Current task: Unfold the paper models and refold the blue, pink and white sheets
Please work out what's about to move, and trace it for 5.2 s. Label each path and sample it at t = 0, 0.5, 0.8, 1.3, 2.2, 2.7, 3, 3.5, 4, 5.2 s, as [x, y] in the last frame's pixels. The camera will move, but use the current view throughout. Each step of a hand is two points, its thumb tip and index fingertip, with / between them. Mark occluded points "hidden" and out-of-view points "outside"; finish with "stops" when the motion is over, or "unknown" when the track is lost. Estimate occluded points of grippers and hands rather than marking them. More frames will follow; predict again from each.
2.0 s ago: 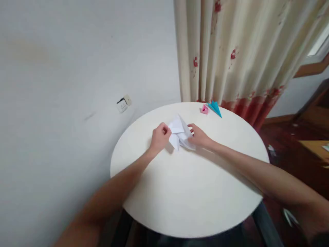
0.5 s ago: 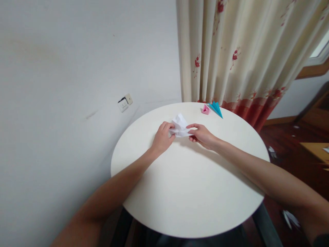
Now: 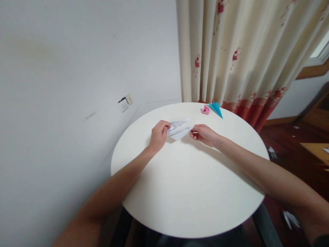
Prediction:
white paper sheet: [179, 130] [178, 121] [178, 125] [180, 128] [180, 123] [179, 127] [175, 126] [171, 126] [175, 124] [181, 139]
left hand: [167, 126]/[170, 127] [177, 131]/[175, 126] [179, 134]/[174, 125] [176, 136]/[178, 128] [180, 134]/[177, 127] [171, 127]/[172, 127] [166, 122]/[167, 125] [162, 122]/[161, 125] [161, 119]/[159, 114] [166, 121]/[162, 125]
right hand: [190, 130]/[191, 130] [178, 135]/[178, 128] [183, 129]/[183, 125] [184, 133]/[180, 125] [183, 132]/[187, 132] [182, 133]/[181, 134] [188, 133]/[184, 130] [188, 127]/[185, 128] [187, 124]/[191, 126] [189, 124]/[190, 124]

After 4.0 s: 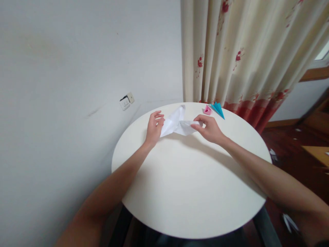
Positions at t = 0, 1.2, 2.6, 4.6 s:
white paper sheet: [178, 124] [184, 139] [176, 130] [140, 130]
pink paper sheet: [207, 110] [207, 110] [207, 110] [186, 121]
left hand: [164, 118]/[163, 114] [169, 121]/[165, 125] [155, 114]/[150, 113] [171, 125]/[174, 120]
right hand: [190, 125]/[194, 126] [192, 125]/[194, 125] [192, 130]/[192, 112] [189, 126]/[192, 131]

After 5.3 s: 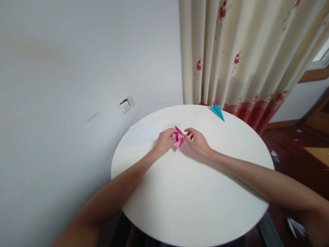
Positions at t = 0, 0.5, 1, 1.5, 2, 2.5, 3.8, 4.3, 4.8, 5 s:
pink paper sheet: [178, 137] [182, 140] [180, 143] [181, 134] [168, 132] [171, 133] [181, 137] [182, 139] [185, 132] [183, 131]
left hand: [176, 137]/[180, 133] [180, 136]/[182, 138] [179, 136]/[180, 139] [176, 133]/[175, 134] [159, 123]/[157, 126] [164, 123]/[162, 127] [183, 137]/[184, 135] [183, 137]/[182, 138] [178, 134]/[175, 137] [176, 131]/[175, 134]
right hand: [184, 137]/[182, 136] [186, 135]/[185, 136] [185, 142]/[183, 146] [191, 130]/[188, 132] [185, 141]/[182, 144] [182, 134]/[179, 136] [187, 137]/[186, 140] [188, 137]/[186, 141] [191, 135]/[192, 142] [191, 133]/[193, 139]

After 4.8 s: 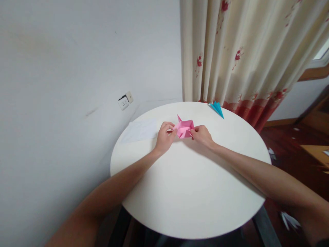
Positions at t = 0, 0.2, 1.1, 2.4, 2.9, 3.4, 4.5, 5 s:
pink paper sheet: [185, 128] [183, 127] [179, 124] [181, 120] [185, 122] [180, 126] [182, 124] [176, 131]
left hand: [178, 130]/[175, 133] [176, 127]/[174, 130] [166, 123]/[166, 127] [179, 131]/[176, 127] [185, 138]/[183, 134] [180, 133]/[179, 130] [168, 122]/[173, 130] [166, 121]/[167, 130]
right hand: [191, 131]/[192, 138] [191, 130]/[192, 136] [195, 126]/[193, 132] [193, 122]/[194, 129] [193, 126]/[192, 131] [191, 124]/[191, 128] [197, 118]/[193, 122] [192, 122]/[196, 123]

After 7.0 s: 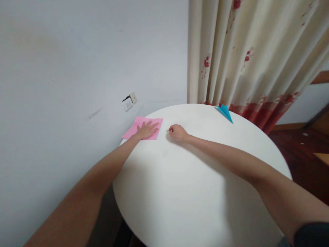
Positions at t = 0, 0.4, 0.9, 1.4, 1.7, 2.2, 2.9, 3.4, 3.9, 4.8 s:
pink paper sheet: [143, 128] [143, 128] [148, 124] [151, 123] [147, 126] stops
blue paper sheet: [225, 113] [224, 106] [224, 110] [214, 109] [199, 118] [195, 126] [191, 138] [194, 142] [192, 138] [191, 140]
left hand: [158, 129]/[158, 123] [157, 125]/[158, 122] [134, 126]/[134, 123] [156, 124]/[156, 121] [158, 126]/[157, 121] [184, 136]/[188, 131] [190, 129]/[189, 131] [195, 137]/[194, 126] [185, 131]/[184, 123] [190, 130]/[185, 128]
right hand: [171, 133]/[168, 133] [220, 114]/[218, 113] [230, 117]/[229, 116] [220, 116]/[216, 111] [209, 125]/[202, 125] [204, 131]/[198, 132] [197, 130]/[199, 133] [198, 130]/[203, 132] [201, 131]/[199, 124] [199, 131]/[199, 126]

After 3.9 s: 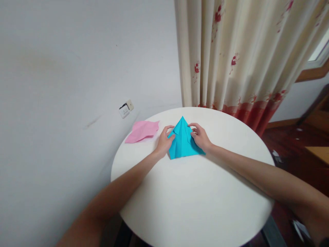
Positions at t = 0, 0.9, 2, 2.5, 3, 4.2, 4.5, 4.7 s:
blue paper sheet: [184, 141] [182, 143] [184, 139] [184, 142] [184, 143] [151, 89] [138, 112] [138, 125]
left hand: [176, 134]/[175, 127] [180, 133]/[176, 132] [167, 128]/[164, 126] [171, 129]/[169, 127] [171, 130]/[169, 128] [130, 86]/[129, 84] [124, 122]/[123, 123] [125, 134]/[124, 133]
right hand: [190, 133]/[188, 127] [187, 134]/[188, 129] [194, 127]/[194, 128] [195, 127]/[193, 130] [194, 130]/[193, 132] [165, 78]/[163, 80] [154, 125]/[149, 126] [153, 133]/[147, 134]

